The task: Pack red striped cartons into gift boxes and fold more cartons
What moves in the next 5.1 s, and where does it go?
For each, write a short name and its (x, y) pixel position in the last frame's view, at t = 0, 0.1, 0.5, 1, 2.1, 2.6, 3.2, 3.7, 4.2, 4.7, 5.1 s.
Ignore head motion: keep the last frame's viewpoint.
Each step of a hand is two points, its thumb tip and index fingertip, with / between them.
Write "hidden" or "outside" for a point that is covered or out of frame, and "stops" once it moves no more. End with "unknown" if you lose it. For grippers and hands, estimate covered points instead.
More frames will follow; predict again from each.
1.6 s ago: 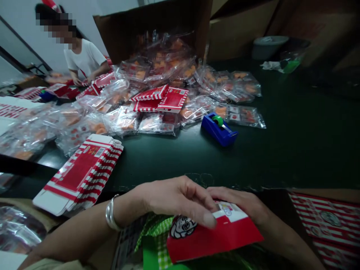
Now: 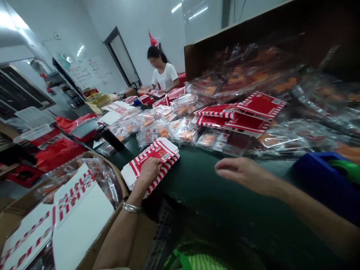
red striped carton: (145, 162) (151, 166) (260, 231) (258, 226) (295, 229) (291, 236) (317, 266) outside outside outside outside
left hand: (161, 164)/(164, 168) (171, 166)/(175, 169) (228, 188)/(223, 164) (235, 186)/(239, 187) (267, 220)/(244, 184) (259, 199)/(244, 179) (256, 190)/(254, 193) (265, 196)/(264, 194) (284, 212)/(274, 209) (289, 214)/(297, 220) (278, 217)/(280, 203)
right hand: (215, 173)/(216, 175) (202, 181)/(202, 187) (238, 186)/(245, 199) (255, 200)/(241, 183) (309, 218)/(288, 195) (317, 231)/(298, 206) (333, 228)/(322, 224) (334, 223)/(327, 213) (328, 239)/(338, 251) (345, 247)/(338, 255) (359, 258)/(338, 258)

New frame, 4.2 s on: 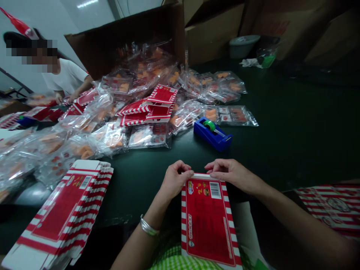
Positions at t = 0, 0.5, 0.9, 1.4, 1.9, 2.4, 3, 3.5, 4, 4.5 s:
red striped carton: (207, 221) (213, 222) (214, 222) (216, 225) (221, 227) (220, 226) (213, 221) (209, 219) (211, 213) (210, 213)
left hand: (192, 172)/(189, 173) (193, 172)/(198, 173) (190, 179)/(189, 167) (195, 180)/(197, 170) (201, 180)/(204, 171) (198, 180)/(199, 168) (190, 177)/(193, 175) (194, 174)/(189, 177) (192, 172)/(189, 175) (194, 173)/(192, 176)
right hand: (210, 174)/(216, 177) (214, 175)/(216, 180) (219, 178)/(216, 182) (215, 180)/(213, 185) (207, 176)/(214, 186) (204, 173)/(211, 182) (219, 178)/(212, 176) (223, 143)/(238, 125) (218, 128)/(227, 132) (229, 140)/(231, 146)

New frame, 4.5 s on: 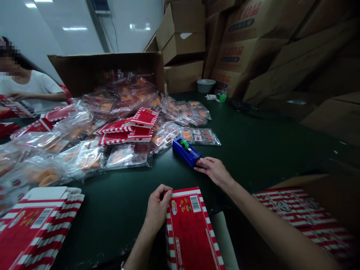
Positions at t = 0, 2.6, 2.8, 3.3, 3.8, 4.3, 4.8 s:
red striped carton: (190, 232) (126, 117) stops
red striped carton: (22, 232) (46, 216) (138, 219) (186, 236) (172, 230) (169, 213) (177, 201)
left hand: (173, 190)/(172, 194) (16, 187)/outside (120, 182)/(112, 181) (160, 206)/(152, 187) (141, 201)/(144, 202) (163, 197)/(154, 188) (165, 211)/(151, 189)
right hand: (200, 158)/(202, 163) (127, 189)/(131, 169) (150, 192)/(144, 177) (167, 203)/(161, 200) (161, 214)/(154, 193) (170, 189)/(167, 179) (183, 187)/(181, 178)

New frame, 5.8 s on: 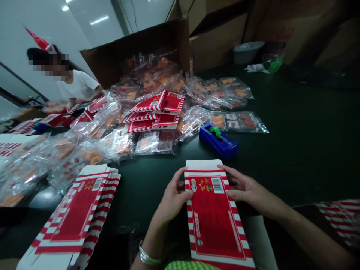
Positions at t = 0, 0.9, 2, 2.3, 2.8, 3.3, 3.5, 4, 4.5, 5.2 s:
red striped carton: (214, 216) (223, 234) (236, 240) (234, 240) (234, 236) (235, 235) (235, 238) (247, 239) (245, 239) (237, 233)
left hand: (196, 190)/(187, 169) (197, 183)/(196, 183) (212, 189)/(209, 175) (210, 188)/(212, 184) (211, 186)/(212, 178) (213, 184)/(212, 184) (211, 185)/(212, 186) (225, 191)/(223, 177) (222, 189)/(221, 180) (210, 185)/(213, 185)
right hand: (228, 189)/(218, 165) (231, 184)/(229, 189) (239, 189)/(248, 196) (233, 188)/(245, 193) (226, 181)/(237, 191) (239, 191)/(231, 193) (242, 196)/(228, 190) (228, 186)/(234, 193) (222, 184)/(232, 193) (236, 179)/(228, 183)

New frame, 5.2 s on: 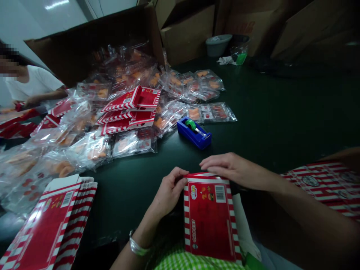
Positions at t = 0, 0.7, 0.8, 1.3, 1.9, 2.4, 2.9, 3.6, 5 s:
red striped carton: (210, 218) (202, 223) (201, 222) (201, 223) (201, 210) (200, 208) (200, 208) (210, 230) (180, 96)
left hand: (186, 178)/(189, 177) (192, 177)/(188, 181) (191, 177)/(188, 180) (187, 179)/(192, 181) (188, 175)/(190, 178) (188, 174)/(190, 176) (190, 175)/(190, 177) (201, 186)/(204, 184) unknown
right hand: (207, 169)/(202, 173) (208, 174)/(210, 177) (209, 177)/(209, 180) (216, 183)/(206, 177) (200, 133)/(207, 132) (211, 130)/(214, 133) (208, 138)/(212, 142) (210, 194)/(211, 182) (189, 103)/(199, 104)

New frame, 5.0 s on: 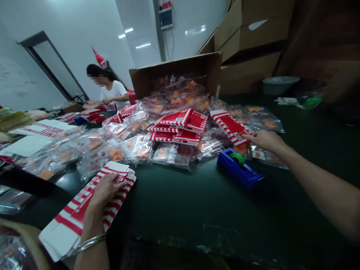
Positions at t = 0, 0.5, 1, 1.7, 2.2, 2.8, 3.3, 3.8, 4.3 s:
red striped carton: (231, 126) (238, 129) stops
red striped carton: hidden (166, 212) (217, 256) (230, 209) (230, 244) (218, 227) (231, 238) (231, 246) (229, 256)
right hand: (240, 136)/(253, 140) (192, 178)/(187, 182) (227, 203)/(223, 200) (229, 201)/(218, 193) (225, 225)/(211, 202) (229, 209)/(222, 192) (234, 207)/(222, 191) (237, 218)/(226, 202) (235, 222)/(230, 195)

